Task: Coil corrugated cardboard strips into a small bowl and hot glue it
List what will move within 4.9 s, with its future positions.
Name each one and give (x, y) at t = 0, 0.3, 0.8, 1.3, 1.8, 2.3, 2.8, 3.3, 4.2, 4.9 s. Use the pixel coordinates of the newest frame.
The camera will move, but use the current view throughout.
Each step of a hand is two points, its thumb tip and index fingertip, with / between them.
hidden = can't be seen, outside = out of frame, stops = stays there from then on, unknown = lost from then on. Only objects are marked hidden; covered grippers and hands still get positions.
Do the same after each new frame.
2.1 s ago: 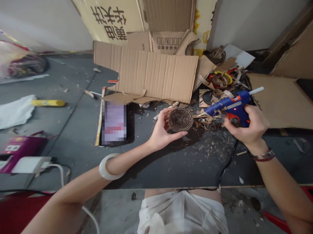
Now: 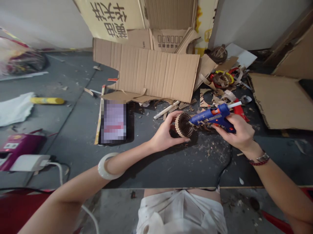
coiled corrugated cardboard bowl: (182, 125) (182, 125) (181, 123) (180, 121) (179, 120) (178, 119) (180, 120) (180, 119) (181, 121) (181, 121)
blue hot glue gun: (214, 116) (212, 116) (214, 114) (217, 111) (220, 110) (220, 109) (220, 107) (235, 103) (212, 120) (208, 123)
left hand: (189, 141)/(184, 113) (189, 141)/(184, 113) (188, 137)/(181, 110) (187, 136)/(179, 109) (187, 134)/(177, 108) (186, 133)/(176, 107) (187, 135)/(177, 108) (186, 134)/(177, 106) (184, 134)/(182, 108) (184, 135)/(183, 108)
right hand: (215, 126)/(222, 116) (214, 126)/(219, 116) (217, 124)/(221, 114) (219, 123)/(225, 111) (221, 121)/(228, 109) (222, 121)/(229, 108) (219, 120)/(228, 105) (229, 113)/(235, 105) (214, 129)/(213, 123) (211, 132)/(209, 125)

